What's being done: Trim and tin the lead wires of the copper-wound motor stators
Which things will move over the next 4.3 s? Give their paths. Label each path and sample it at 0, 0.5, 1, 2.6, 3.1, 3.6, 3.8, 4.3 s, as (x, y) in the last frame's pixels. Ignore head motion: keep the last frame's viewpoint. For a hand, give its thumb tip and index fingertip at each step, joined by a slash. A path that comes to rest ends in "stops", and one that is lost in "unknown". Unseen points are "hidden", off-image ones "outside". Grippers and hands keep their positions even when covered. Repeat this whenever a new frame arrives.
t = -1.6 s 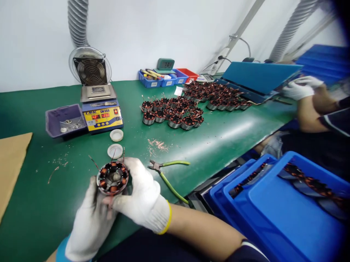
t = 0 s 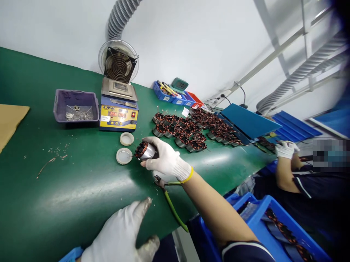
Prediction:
copper-wound motor stator: (146, 151) (147, 145) (145, 148) (128, 61) (121, 69) (124, 64) (121, 69) (135, 66)
right hand: (142, 164)/(142, 141) (144, 156)/(143, 133) (140, 148)/(132, 138) (122, 55)/(129, 67) (114, 66)/(119, 71) (114, 63)/(124, 66) (113, 69)/(123, 70) (129, 67)/(134, 73)

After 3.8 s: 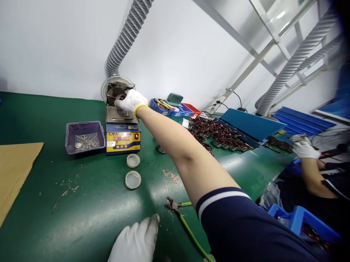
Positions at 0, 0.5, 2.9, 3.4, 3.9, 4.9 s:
copper-wound motor stator: (122, 100) (134, 101) outside outside stops
copper-wound motor stator: (200, 157) (200, 157) (200, 157) (200, 157) (200, 162) (141, 252)
left hand: (148, 252)/(156, 216) (155, 239)/(149, 208) unknown
right hand: (115, 100)/(124, 99) (130, 101)/(134, 103) outside (218, 179)/(219, 159) (203, 173)/(203, 167) (171, 235)/(171, 236)

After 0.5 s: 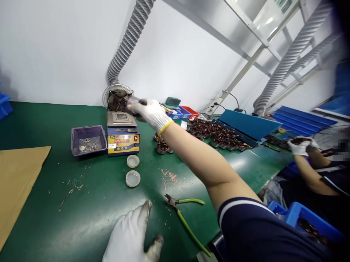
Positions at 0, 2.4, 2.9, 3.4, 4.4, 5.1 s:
copper-wound motor stator: (133, 106) outside outside stops
copper-wound motor stator: (198, 156) (198, 156) (198, 156) (197, 161) (141, 241) (139, 256)
right hand: (128, 107)/(133, 108) outside (214, 177)/(215, 158) (199, 171)/(199, 166) (167, 224)/(167, 226) outside/(177, 261)

